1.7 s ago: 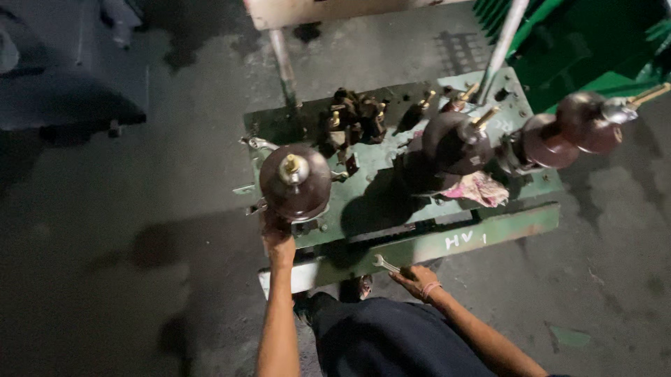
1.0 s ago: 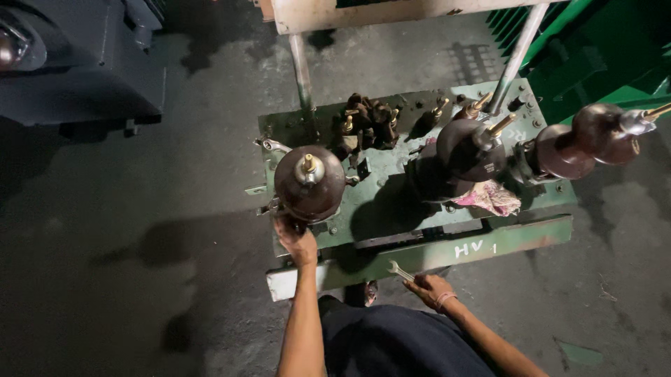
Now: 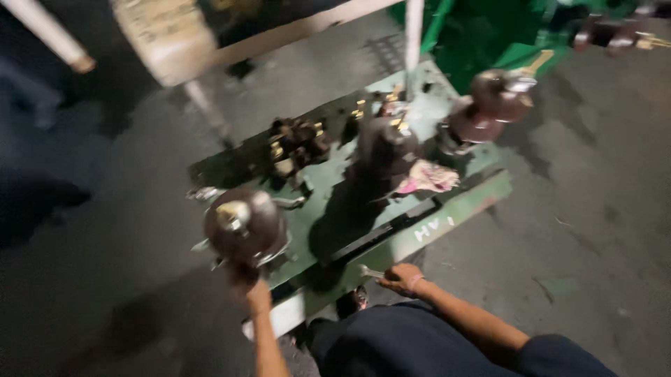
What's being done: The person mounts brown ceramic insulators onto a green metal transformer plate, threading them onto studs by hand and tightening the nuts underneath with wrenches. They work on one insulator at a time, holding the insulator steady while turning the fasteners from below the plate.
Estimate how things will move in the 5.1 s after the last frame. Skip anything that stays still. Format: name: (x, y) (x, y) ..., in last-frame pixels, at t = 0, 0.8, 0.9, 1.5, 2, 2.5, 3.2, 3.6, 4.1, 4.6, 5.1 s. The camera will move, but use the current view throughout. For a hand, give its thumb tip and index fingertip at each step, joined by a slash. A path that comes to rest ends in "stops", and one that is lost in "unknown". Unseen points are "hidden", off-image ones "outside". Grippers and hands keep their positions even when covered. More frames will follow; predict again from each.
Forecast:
small dark metal fastener: hidden hidden hidden hidden hidden hidden hidden hidden (248, 269) (242, 268) (322, 252)
left hand: (249, 258)/(241, 252) (246, 258)/(231, 252) (249, 259)/(238, 250) (251, 252)/(240, 246) (248, 247)/(232, 240) (252, 250)/(243, 248) (251, 257)/(245, 250) (248, 259)/(243, 255) (259, 261)/(246, 251) (262, 255)/(246, 245) (328, 251)/(315, 240)

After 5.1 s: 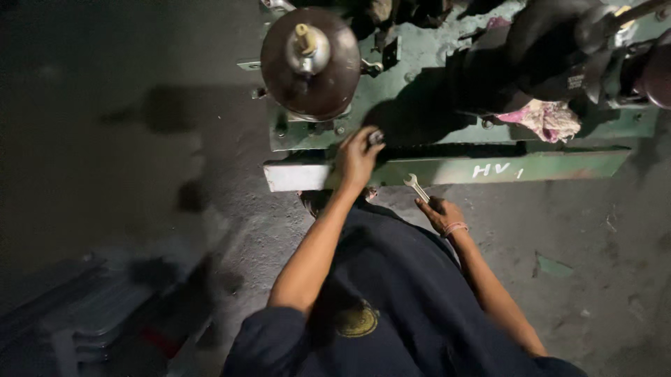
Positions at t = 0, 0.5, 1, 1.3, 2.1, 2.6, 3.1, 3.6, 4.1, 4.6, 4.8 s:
silver open-ended wrench: (423, 194) (443, 211) (424, 185) (356, 139) (350, 144) (341, 145) (332, 146) (361, 147) (336, 129) (357, 125) (369, 115)
left hand: (382, 139)/(374, 119) (388, 100)/(396, 81) (386, 108)/(390, 94) (342, 114)/(338, 116) (349, 110)/(348, 110) (322, 134)/(321, 133) (347, 147)/(345, 144) (347, 113)/(342, 108) (338, 111)/(325, 110) (335, 109)/(329, 107) (350, 106)/(343, 107)
right hand: (411, 195)/(424, 207) (431, 204)/(438, 215) (414, 182)/(415, 192) (354, 138)/(349, 139) (341, 129)/(342, 163) (337, 124)/(307, 121) (346, 116)/(320, 126) (357, 137)/(351, 143) (326, 104)/(302, 109) (336, 113)/(347, 124) (367, 116)/(369, 113)

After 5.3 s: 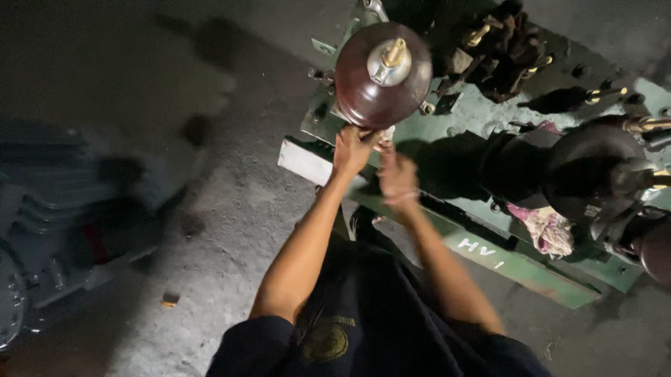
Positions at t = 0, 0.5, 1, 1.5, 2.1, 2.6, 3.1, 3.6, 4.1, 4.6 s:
silver open-ended wrench: (388, 152) (396, 152) (403, 151) (402, 207) (404, 200) (398, 207) (399, 209) (388, 169) (372, 154) (386, 150)
left hand: (387, 124)/(383, 124) (382, 125)/(370, 119) (383, 126)/(378, 127) (387, 120)/(370, 116) (394, 120)/(379, 119) (387, 119)/(371, 111) (384, 118)/(368, 111) (384, 130)/(376, 124) stops
right hand: (379, 136)/(385, 137) (375, 138)/(366, 136) (397, 152)/(403, 124) (399, 197)/(396, 202) (394, 194)/(398, 204) (387, 197)/(388, 213) (391, 194)/(387, 209) (383, 153)/(372, 166) (376, 125)/(356, 135) (383, 133)/(378, 146)

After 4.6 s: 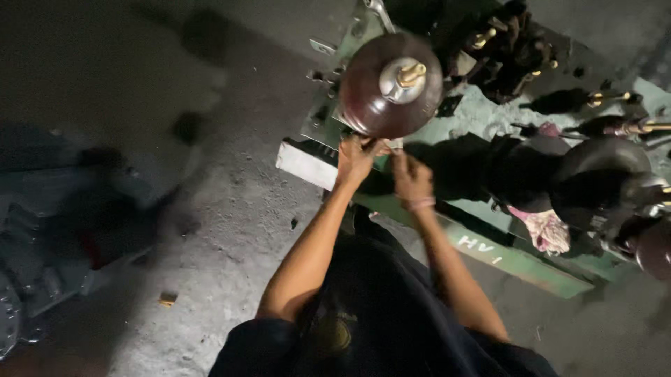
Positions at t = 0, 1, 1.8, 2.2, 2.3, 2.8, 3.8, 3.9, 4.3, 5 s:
silver open-ended wrench: (398, 154) (413, 149) (393, 156) (397, 156) (387, 158) (392, 157) (403, 155) (398, 157) (393, 154) (385, 156)
right hand: (397, 138)/(390, 149) (405, 138)/(416, 141) (393, 133)/(384, 148) (397, 137)/(386, 146) (388, 138)/(371, 144) (397, 136)/(396, 142) (404, 137)/(394, 152) (398, 141)/(383, 159) (393, 134)/(379, 148) (388, 129)/(367, 130)

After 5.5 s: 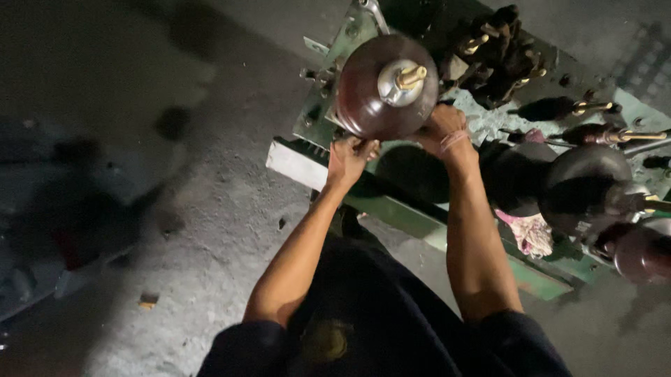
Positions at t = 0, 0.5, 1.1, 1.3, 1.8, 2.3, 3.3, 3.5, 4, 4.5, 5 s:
silver open-ended wrench: (374, 158) (374, 160) (383, 159) (386, 159) (392, 144) (398, 131) (414, 107) (390, 127) (396, 132) (368, 146) (363, 137)
left hand: (379, 133)/(382, 136) (382, 131)/(379, 131) (386, 132)/(386, 138) (386, 131)/(386, 134) (405, 111)/(399, 115) (401, 107)/(383, 113) (398, 102)/(399, 113) (393, 110)/(387, 119) (378, 122)/(381, 123) (367, 125)/(369, 123) (359, 123)/(363, 124)
right hand: (402, 134)/(413, 126) (382, 132)/(359, 140) (413, 131)/(426, 143) (389, 141)/(377, 153) (394, 110)/(399, 115) (393, 118)/(382, 113) (393, 101)/(398, 95) (374, 124)/(375, 116) (380, 127)/(393, 129) (363, 139)/(360, 148) (371, 124)/(347, 133)

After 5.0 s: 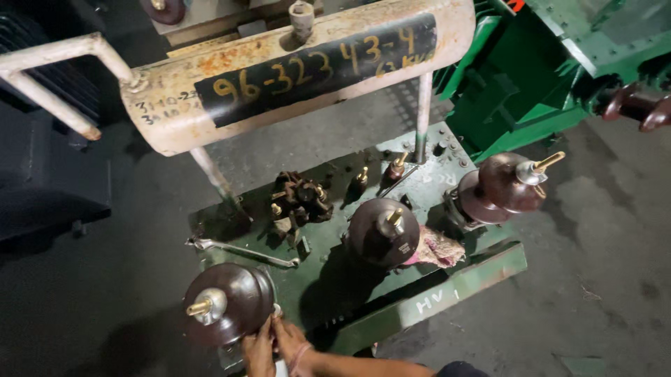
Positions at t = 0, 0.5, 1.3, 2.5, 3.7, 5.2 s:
silver open-ended wrench: (278, 320) (298, 306) (292, 300) (292, 325) (281, 327) (283, 324)
right hand: (272, 309)/(268, 329) (286, 312)/(301, 315) (284, 308)/(283, 302) (280, 313)/(277, 323) (270, 312)/(261, 311) (275, 308)/(262, 321)

